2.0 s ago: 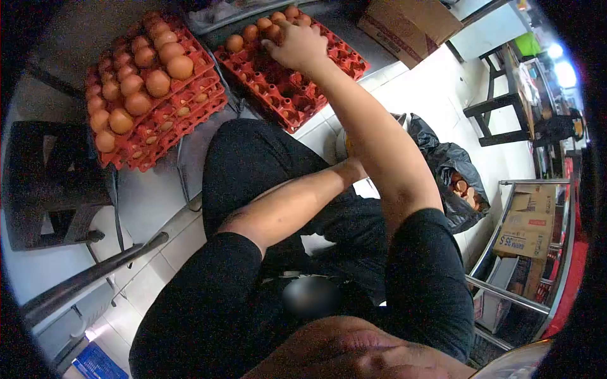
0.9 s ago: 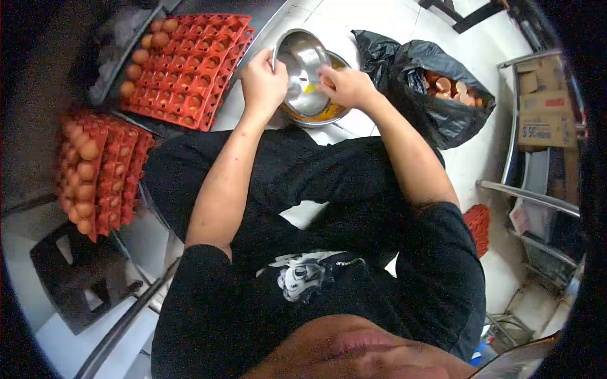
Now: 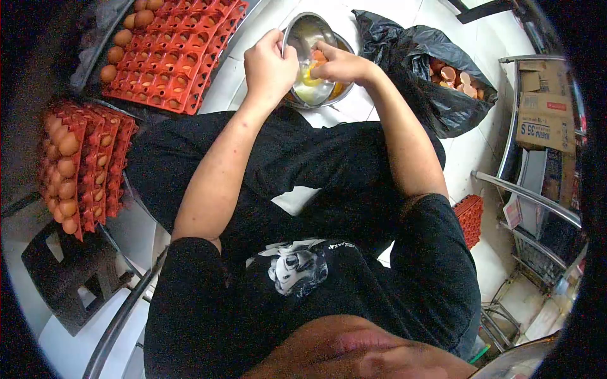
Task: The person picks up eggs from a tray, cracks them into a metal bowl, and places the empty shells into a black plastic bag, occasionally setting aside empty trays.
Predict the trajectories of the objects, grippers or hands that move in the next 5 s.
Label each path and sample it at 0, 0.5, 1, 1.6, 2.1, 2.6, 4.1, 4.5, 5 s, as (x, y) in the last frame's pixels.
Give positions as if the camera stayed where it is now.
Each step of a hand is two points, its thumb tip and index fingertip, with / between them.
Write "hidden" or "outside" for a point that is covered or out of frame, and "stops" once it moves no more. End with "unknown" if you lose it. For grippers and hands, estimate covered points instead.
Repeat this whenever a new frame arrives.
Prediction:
small steel bowl: (309, 59) (309, 58) (309, 38) (314, 52) (316, 55) (313, 54) (317, 54) (316, 56) (309, 55)
black plastic bag of eggshells: (436, 80) (436, 80) (436, 80) (430, 81) (429, 80) (431, 77) (436, 71) (433, 66) (433, 66)
brown egg: (319, 59) (330, 45) (347, 43) hidden hidden hidden hidden hidden hidden
left hand: (289, 45)/(282, 51) (291, 46)/(286, 53) (305, 58)/(304, 58) (294, 54)/(294, 56) (297, 54)/(293, 56) (294, 54)/(292, 58) (296, 52)/(292, 57) (294, 52)/(291, 55) (321, 63)/(306, 42)
right hand: (313, 73)/(311, 53) (313, 56)/(318, 39) (334, 44)/(348, 36) (488, 90)/(491, 103) (476, 102)/(474, 109) (500, 107)/(498, 105) (475, 15)/(476, 19) outside (125, 54)/(129, 26)

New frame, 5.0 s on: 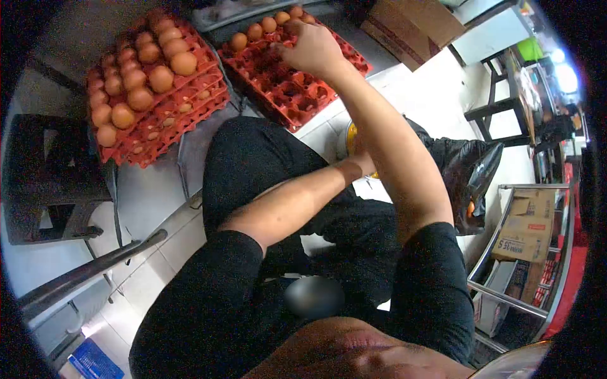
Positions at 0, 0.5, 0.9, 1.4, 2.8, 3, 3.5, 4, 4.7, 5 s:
brown egg: (292, 27) (311, 20) (419, 129) (384, 136) (398, 138) (397, 141) (406, 143) (425, 144) hidden hidden
left hand: (396, 151)/(393, 131) (393, 138)/(391, 126) (379, 121)/(376, 116) (369, 122)/(370, 124) (377, 127)/(372, 126) (380, 130)/(376, 130) (373, 127)/(366, 130) (372, 127)/(367, 131) (373, 128)/(371, 130) (376, 129)/(373, 133)
right hand: (284, 44)/(298, 25) (313, 11)/(329, 4) (418, 127)/(425, 118) (383, 154)/(386, 138) (394, 136)/(400, 134) (395, 139)/(402, 136) (403, 139)/(408, 142) (427, 138)/(427, 148) (511, 191)/(509, 200) (481, 168)/(483, 163)

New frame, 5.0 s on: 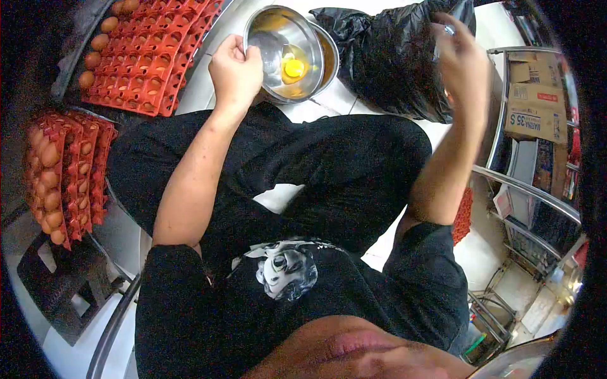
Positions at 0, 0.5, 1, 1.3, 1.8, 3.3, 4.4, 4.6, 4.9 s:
left hand: (252, 48)/(250, 54) (256, 46)/(255, 49) (259, 48)/(254, 56) (258, 49)/(254, 58) (260, 50)/(256, 58) (262, 48)/(259, 55) (265, 50)/(263, 53) stops
right hand: (438, 26)/(441, 19) (309, 57)/(301, 54) (303, 61)/(301, 59) (305, 58)/(301, 55) (304, 60)/(301, 54) (307, 60)/(303, 54) (301, 46)/(314, 41) (300, 46)/(314, 41) (305, 37)/(314, 25)

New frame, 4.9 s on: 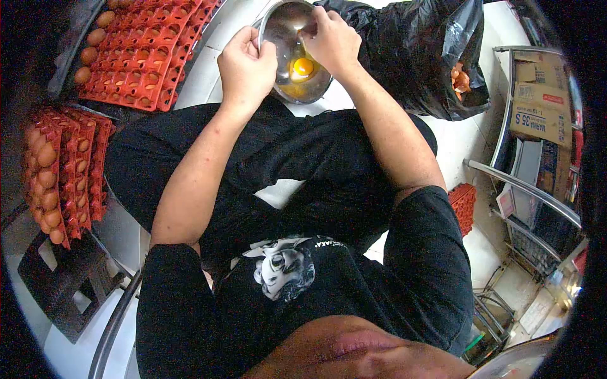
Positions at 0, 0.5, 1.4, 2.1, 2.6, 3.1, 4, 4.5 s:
small steel bowl: (296, 51) (297, 50) (287, 25) (280, 37) (259, 44) (287, 59) (266, 17) (273, 29)
brown egg: hidden (127, 1) (127, 1) (127, 1) (127, 1) outside (318, 23) (302, 39)
left hand: (266, 42)/(266, 47) (266, 42)/(265, 46) (274, 46)/(273, 47) (257, 42)/(257, 39) (241, 40)/(238, 44) (281, 31)/(274, 28) (238, 11)/(236, 14) (240, 22)/(242, 16)
right hand: (308, 29)/(318, 17) (318, 17)/(331, 2) (338, 6)/(337, 4) (484, 76)/(490, 77) outside (124, 9)/outside (304, 17)/(311, 12) (301, 47)/(305, 35)

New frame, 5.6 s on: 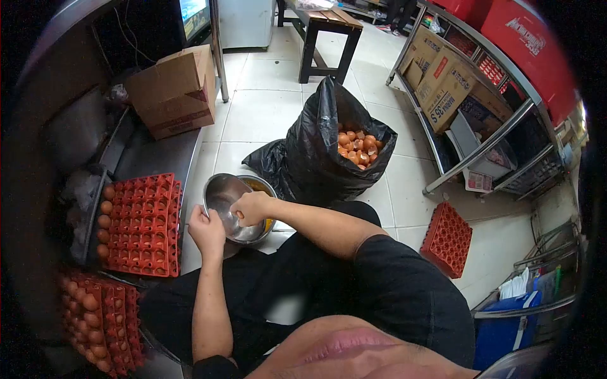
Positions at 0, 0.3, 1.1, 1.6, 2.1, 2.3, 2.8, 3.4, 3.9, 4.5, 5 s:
small steel bowl: (232, 207) (234, 207) (228, 212) (212, 199) (225, 204) (232, 207) (225, 210) (205, 203) (221, 218) (216, 203) (237, 207)
brown egg: (239, 213) (241, 215) (250, 199) (247, 194) (261, 168) (359, 106) hidden hidden hidden hidden hidden
brown egg: (102, 250) (102, 250) (102, 250) (102, 250) (102, 250) (102, 250) (102, 250) (108, 253) (117, 191) (253, 204) (249, 208)
left hand: (210, 210)/(208, 217) (211, 209)/(211, 212) (211, 209)/(210, 216) (215, 209)/(213, 213) (215, 210)/(215, 212) (216, 210)/(217, 215) (216, 207)/(215, 204) (213, 204)/(209, 206) (210, 199)/(202, 196) (195, 207)/(195, 212) (214, 209)/(214, 214)
right hand: (243, 221)/(243, 216) (244, 223)/(243, 218) (244, 213)/(243, 204) (238, 207)/(240, 191) (256, 178)/(268, 158) (338, 108)/(354, 107) (270, 93)/(289, 89) (104, 256)/(103, 239) (107, 184)/(111, 179) (248, 203)/(248, 191) (247, 215)/(247, 206)

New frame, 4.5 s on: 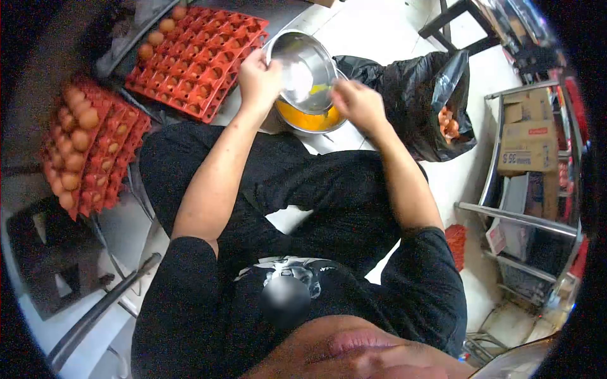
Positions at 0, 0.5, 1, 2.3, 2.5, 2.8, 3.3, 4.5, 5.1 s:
small steel bowl: (303, 72) (319, 90) (319, 93) (312, 69) (316, 69) (315, 83) (306, 89) (301, 77) (310, 84)
brown egg: (337, 97) (325, 99) (324, 100) (332, 94) (355, 80) (491, 95) hidden hidden hidden
brown egg: (145, 52) (145, 52) (145, 52) (145, 52) (145, 52) (145, 52) (145, 52) outside (324, 88)
left hand: (276, 62)/(273, 68) (294, 77)/(292, 81) (297, 81)/(293, 88) (313, 87)/(310, 87) (308, 81)/(307, 81) (299, 77)/(295, 83) (302, 78)/(301, 76) (288, 60)/(285, 60) (285, 73)/(284, 77)
right hand: (332, 93)/(339, 82) (319, 104)/(322, 96) (315, 111)/(319, 94) (321, 99)/(329, 80) (343, 82)/(361, 67) (479, 81)/(487, 95) (432, 18)/(441, 34) outside (320, 90)/(322, 77)

